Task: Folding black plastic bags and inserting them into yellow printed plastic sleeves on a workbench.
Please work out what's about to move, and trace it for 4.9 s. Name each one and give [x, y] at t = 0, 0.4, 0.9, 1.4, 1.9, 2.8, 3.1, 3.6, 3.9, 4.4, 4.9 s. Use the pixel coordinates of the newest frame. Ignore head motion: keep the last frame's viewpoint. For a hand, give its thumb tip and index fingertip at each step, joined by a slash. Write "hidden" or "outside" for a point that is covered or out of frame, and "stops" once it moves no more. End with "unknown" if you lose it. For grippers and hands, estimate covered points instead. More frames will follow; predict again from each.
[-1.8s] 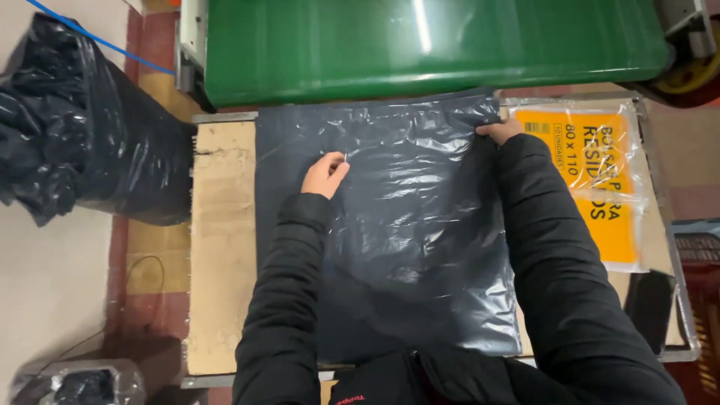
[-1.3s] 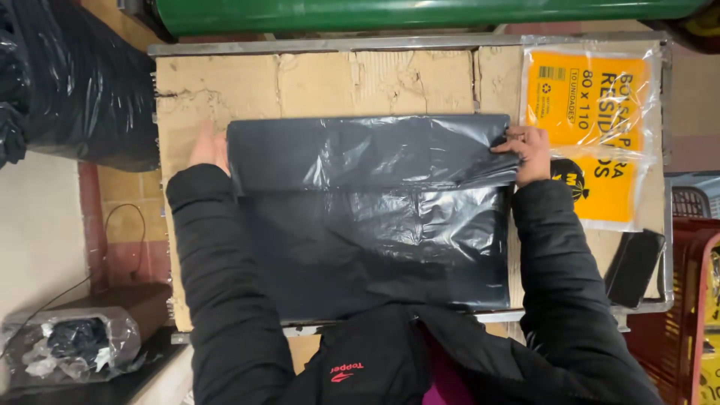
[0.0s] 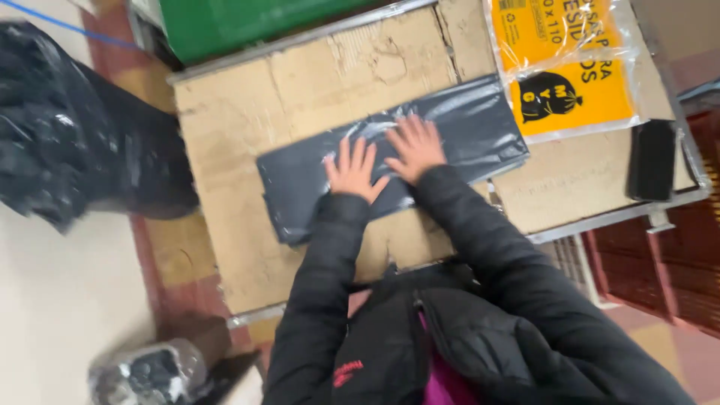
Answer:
black plastic bag: [391, 158] [396, 163] [411, 169] [446, 173] [497, 186] [489, 186] [527, 97] [489, 199] [453, 190] [396, 205] [391, 215]
yellow printed plastic sleeve: [562, 62] [562, 62] [562, 62] [562, 62] [562, 62] [621, 97] [459, 129] [342, 103] [336, 109] [342, 112] [341, 120]
left hand: [385, 180]/[369, 145] [330, 243]/[327, 230] [352, 182]/[358, 191] [396, 160]/[372, 150] [526, 124]/[517, 122] [523, 130]/[521, 125] [402, 189]/[402, 185] [378, 150]/[370, 143] [372, 163]/[359, 154] [332, 192]/[331, 188] [329, 209]/[325, 190]
right hand: [387, 161]/[389, 129] [393, 230]/[383, 193] [445, 212]/[434, 210] [495, 202]/[502, 202] [510, 172]/[505, 156] [544, 162]/[533, 153] [516, 116]/[516, 114] [540, 211]/[535, 199] [500, 189]/[490, 189] [450, 234]/[445, 250] [416, 143]/[421, 140]

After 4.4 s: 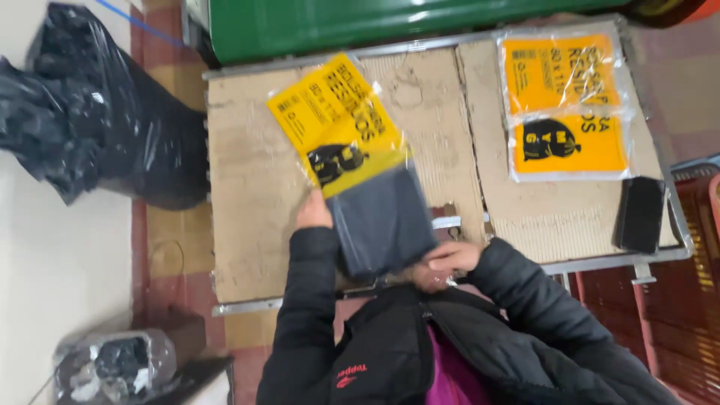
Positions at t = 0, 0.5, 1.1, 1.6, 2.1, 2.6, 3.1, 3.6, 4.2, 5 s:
black plastic bag: [380, 219] [375, 229] [404, 196] [669, 203] hidden hidden hidden hidden hidden hidden
yellow printed plastic sleeve: [341, 126] [338, 132] [409, 182] [694, 197] outside outside stops
yellow printed plastic sleeve: hidden hidden [374, 114] [363, 168] [375, 157] [573, 154] [562, 185] [545, 173] [573, 141] [573, 141]
left hand: [321, 200]/[320, 196] [315, 216]/[314, 197] [390, 230]/[403, 229] [371, 210]/[358, 179] [378, 195]/[375, 189] [531, 207]/[531, 203] [564, 245]/[562, 225] [436, 164]/[432, 160] [365, 85]/[367, 89] [326, 78]/[345, 71]
right hand: [428, 252]/[422, 267] [406, 163]/[412, 161] [411, 240]/[422, 181] [700, 242]/[719, 240] outside [591, 172]/[607, 155] [524, 174]/[533, 145] [537, 144]/[539, 142] [455, 178]/[450, 178] [461, 163]/[462, 171]

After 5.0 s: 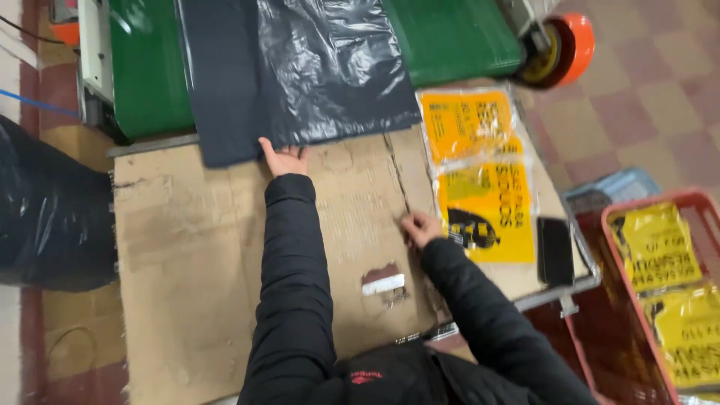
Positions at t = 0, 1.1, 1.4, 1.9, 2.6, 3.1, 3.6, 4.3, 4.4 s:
black plastic bag: [298, 70] [335, 194] [340, 186] [340, 213] [335, 219] [344, 249] [347, 241] [350, 252] [351, 249]
left hand: [259, 139]/[280, 131] [247, 144]/[223, 117] [243, 293]/[223, 303] [250, 316]/[240, 309] [317, 172]/[308, 163] [183, 190]/[229, 197] [230, 188]/[224, 179] [341, 282]/[326, 254] [358, 268]/[347, 236]
right hand: [403, 220]/[404, 228] [455, 197]/[451, 195] [454, 248]/[455, 246] [456, 270]/[463, 254] [402, 121]/[415, 115] [436, 183]/[431, 176] [417, 144]/[412, 137] [367, 268]/[364, 236] [339, 251]/[340, 221]

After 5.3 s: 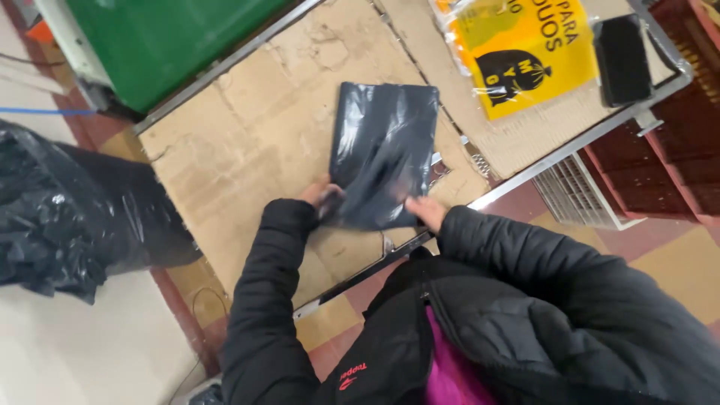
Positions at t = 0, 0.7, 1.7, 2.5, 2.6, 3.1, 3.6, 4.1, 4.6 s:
yellow printed plastic sleeve: [523, 51] [523, 51] [461, 92] [325, 108] [331, 106] [294, 121] [296, 120] [277, 86] [308, 85]
black plastic bag: [382, 155] [376, 161] [431, 192] [484, 170] [461, 187] [448, 166] [422, 157] [448, 135] [447, 147]
left hand: [327, 175]/[342, 195] [340, 138]/[327, 133] [400, 132]/[405, 126] [371, 143]/[348, 143] [369, 148]/[349, 141] [345, 164]/[338, 159] [340, 182]/[334, 174] [344, 120]/[331, 110] [346, 136]/[340, 134]
right hand: [407, 201]/[399, 208] [419, 161]/[426, 127] [468, 170]/[460, 162] [533, 172]/[526, 156] [510, 177]/[504, 166] [496, 155]/[486, 144] [464, 145]/[459, 143] [496, 119]/[488, 117] [492, 127]/[484, 126]

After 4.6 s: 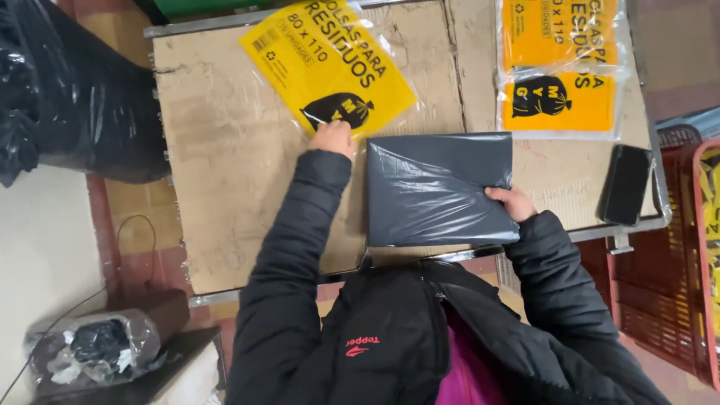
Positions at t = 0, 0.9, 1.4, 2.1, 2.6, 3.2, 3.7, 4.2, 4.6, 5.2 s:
yellow printed plastic sleeve: [330, 70] [333, 78] [346, 177] [516, 215] outside outside outside outside hidden hidden
black plastic bag: [441, 189] [376, 187] [353, 203] [617, 257] hidden hidden hidden hidden hidden hidden
black plastic bag: hidden hidden hidden hidden hidden hidden hidden outside outside [351, 225]
left hand: [351, 138]/[345, 134] [312, 171]/[312, 153] [330, 264]/[345, 255] [350, 194]/[356, 187] [371, 166]/[372, 160] [327, 87]/[326, 85] [314, 9]/[321, 9] [287, 96]/[289, 87] [136, 293]/[145, 249] [247, 212]/[224, 220]
right hand: [489, 189]/[481, 184] [419, 128]/[425, 118] [429, 223]/[431, 221] [671, 288]/[695, 264] [673, 252]/[674, 255] [427, 170]/[436, 176] [424, 167]/[443, 172] [426, 158]/[431, 158] [439, 198]/[435, 196] [477, 177]/[475, 179]

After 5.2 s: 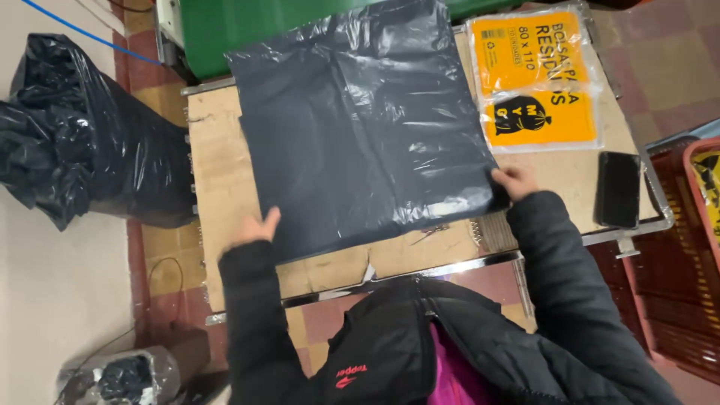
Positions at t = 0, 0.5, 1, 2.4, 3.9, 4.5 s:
black plastic bag: [366, 129] [359, 122] [353, 40] [381, 31] [422, 56] [512, 106]
left hand: [277, 211]/[256, 222] [292, 258]/[282, 264] [372, 166]/[368, 138] [281, 103]/[273, 92] [311, 228]/[299, 193] [361, 172]/[358, 179]
right hand: [495, 169]/[493, 173] [514, 207]/[518, 213] [406, 152]/[392, 123] [447, 54]/[449, 45] [424, 191]/[424, 147] [433, 204]/[423, 207]

